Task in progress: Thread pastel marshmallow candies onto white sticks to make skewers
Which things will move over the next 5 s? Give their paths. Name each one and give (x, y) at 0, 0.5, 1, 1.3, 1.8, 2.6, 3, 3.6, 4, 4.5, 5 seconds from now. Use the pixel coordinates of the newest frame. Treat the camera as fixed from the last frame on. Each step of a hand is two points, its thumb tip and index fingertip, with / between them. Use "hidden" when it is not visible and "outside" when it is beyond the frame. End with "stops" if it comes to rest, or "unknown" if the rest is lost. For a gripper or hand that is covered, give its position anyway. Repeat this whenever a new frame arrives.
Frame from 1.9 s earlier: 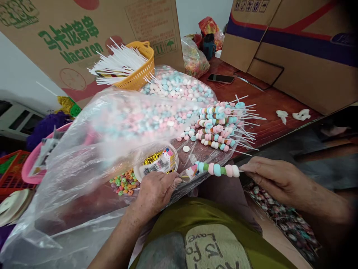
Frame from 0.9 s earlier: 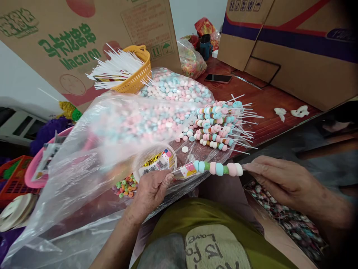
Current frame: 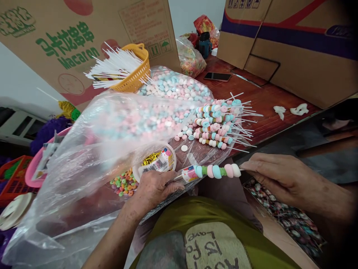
pastel marshmallow skewer: (217, 172) (215, 180) (194, 191) (187, 191) (183, 184) (166, 199) (171, 206) (193, 196) (166, 201) (141, 226) (150, 225)
clear printed candy wrapper: (187, 175) (193, 185) (199, 185) (191, 186) (189, 178) (169, 191) (172, 201) (195, 195) (167, 198) (142, 221) (151, 220)
gold twist tie: hidden hidden hidden hidden hidden hidden hidden (177, 177) (177, 177) (170, 182) (150, 201)
left hand: (181, 186)/(175, 179) (199, 204)/(192, 192) (222, 205)/(208, 195) (218, 193)/(205, 186) (191, 175)/(196, 175) (173, 176)/(173, 188) (179, 186)/(180, 197) (201, 202)/(197, 207) (170, 202)/(175, 204) (143, 204)/(148, 202) (158, 202)/(157, 213)
right hand: (254, 174)/(238, 173) (248, 176)/(238, 181) (213, 179)/(210, 185) (212, 165)/(203, 166) (209, 156)/(207, 160) (176, 185)/(185, 192) (179, 181)/(180, 188) (205, 194)/(207, 198) (182, 179)/(186, 185) (175, 182)/(175, 184) (157, 201)/(151, 180)

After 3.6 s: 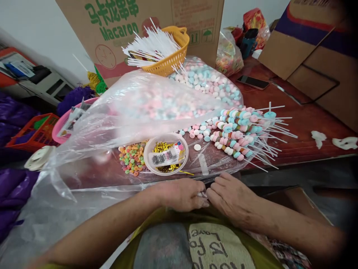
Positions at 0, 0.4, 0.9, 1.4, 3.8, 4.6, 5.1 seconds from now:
pastel marshmallow skewer: (199, 197) (170, 191) (143, 207) (152, 209) hidden hidden hidden
clear printed candy wrapper: (200, 196) (171, 190) (144, 202) (154, 205) hidden hidden hidden
gold twist tie: (187, 173) (187, 173) (178, 175) (158, 187) hidden hidden hidden
clear printed candy wrapper: hidden hidden hidden hidden (175, 150) (193, 174) (203, 171)
left hand: (207, 205)/(200, 207) (174, 194)/(178, 197) (149, 187)/(153, 188) (165, 191)/(161, 201) (172, 155)/(169, 148) (194, 177)/(190, 180) (195, 174)/(194, 179)
right hand: (211, 198)/(212, 203) (191, 176)/(192, 183) (182, 177)/(182, 179) (165, 190)/(162, 168) (279, 214)/(284, 205) (203, 172)/(201, 176) (213, 157)/(219, 172)

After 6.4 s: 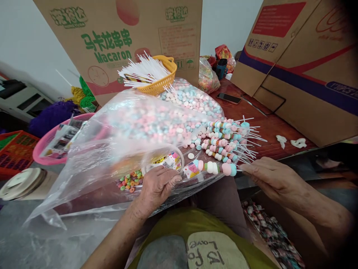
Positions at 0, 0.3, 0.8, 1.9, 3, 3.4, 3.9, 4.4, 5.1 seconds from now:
pastel marshmallow skewer: (215, 168) (217, 173) (216, 170) (217, 184) (188, 205) (194, 196) (177, 199) (183, 196) (180, 198)
clear printed candy wrapper: (189, 172) (187, 174) (185, 171) (189, 181) (183, 209) (191, 197) (177, 198) (182, 196) (184, 195)
left hand: (178, 178)/(180, 177) (175, 177)/(178, 178) (172, 175)/(175, 180) (178, 180)/(178, 183) (219, 215)/(209, 199) (207, 214)/(200, 206) (196, 207)/(190, 197) (189, 214)/(186, 201) (199, 209)/(188, 198)
right hand: (252, 174)/(239, 171) (256, 178)/(241, 174) (254, 179)/(242, 174) (257, 185)/(244, 180) (215, 189)/(219, 196) (214, 178)/(200, 170) (203, 182)/(204, 186) (220, 186)/(225, 194) (216, 186)/(219, 193)

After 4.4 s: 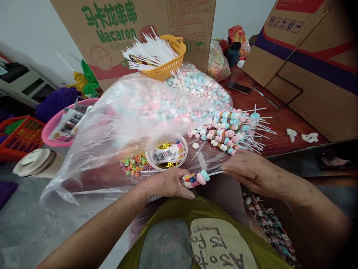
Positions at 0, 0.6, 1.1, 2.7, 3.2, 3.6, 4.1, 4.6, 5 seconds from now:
pastel marshmallow skewer: (188, 182) (185, 183) (187, 180) (182, 191) (179, 192) (175, 198) (164, 189) (143, 196) (157, 192)
clear printed candy wrapper: (186, 182) (189, 181) (195, 177) (182, 188) (181, 189) (175, 198) (167, 189) (143, 193) (158, 188)
left hand: (194, 198)/(190, 186) (204, 194)/(193, 183) (196, 195)/(196, 182) (185, 170)/(188, 186) (197, 186)/(193, 193) (192, 184)/(190, 191) (179, 189)/(182, 186) (147, 177)/(146, 179) (163, 173)/(163, 173)
right hand: (228, 173)/(231, 181) (222, 173)/(224, 180) (218, 170)/(221, 177) (188, 176)/(190, 174) (188, 172)/(192, 179) (195, 182)/(183, 177) (187, 186)/(188, 195) unknown

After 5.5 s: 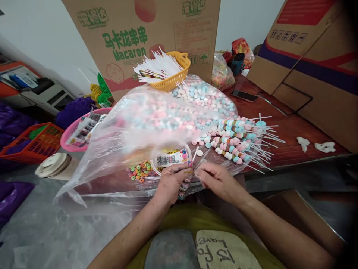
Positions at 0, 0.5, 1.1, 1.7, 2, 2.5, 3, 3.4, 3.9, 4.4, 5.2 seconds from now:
pastel marshmallow skewer: (184, 186) (181, 189) (190, 189) (214, 190) (202, 194) hidden hidden hidden hidden hidden hidden
clear printed candy wrapper: (185, 184) (182, 187) (191, 186) (214, 189) (204, 192) hidden hidden hidden hidden hidden hidden
gold twist tie: (193, 171) (185, 171) (194, 171) (208, 176) (215, 179) hidden hidden hidden hidden hidden hidden
pastel marshmallow skewer: hidden hidden hidden hidden hidden hidden hidden hidden (231, 153) (229, 155) (226, 169)
clear printed candy wrapper: hidden hidden hidden hidden hidden hidden (176, 160) (191, 173) (210, 176) (198, 165) (202, 173)
left hand: (192, 170)/(190, 171) (186, 174)/(186, 174) (194, 174)/(190, 164) (187, 152)/(212, 171) (220, 185)/(217, 196) (206, 172)/(202, 169) (173, 155)/(175, 153) (187, 178)/(193, 177) (204, 178)/(203, 182) (182, 172)/(188, 171) (183, 177)/(188, 175)
right hand: (198, 170)/(205, 182) (187, 172)/(188, 176) (200, 170)/(203, 178) (215, 178)/(217, 187) (215, 184)/(219, 192) unknown

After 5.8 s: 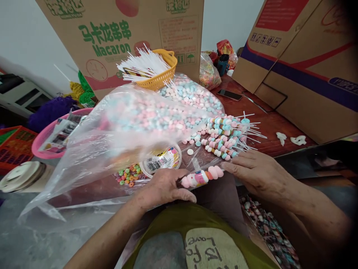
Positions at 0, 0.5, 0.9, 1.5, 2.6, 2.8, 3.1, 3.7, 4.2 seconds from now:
pastel marshmallow skewer: (203, 176) (189, 181) (189, 179) (182, 191) (178, 195) (178, 203) (177, 204) (174, 206) (165, 211)
clear printed candy wrapper: (193, 180) (187, 182) (188, 179) (185, 190) (186, 189) (186, 195) (181, 198) (182, 193) (170, 203)
left hand: (195, 198)/(189, 185) (201, 193)/(189, 183) (191, 179)/(181, 179) (198, 212)/(199, 186) (199, 211)/(185, 198) (208, 214)/(197, 202) (206, 197)/(199, 197) (183, 193)/(185, 202) (177, 189)/(176, 201)
right hand: (233, 169)/(222, 170) (221, 173)/(219, 179) (227, 181)/(231, 190) (210, 179)/(208, 183) (215, 181)/(216, 188) (204, 191)/(204, 193) (202, 182)/(199, 187) (196, 168)/(205, 179) (174, 187)/(178, 190)

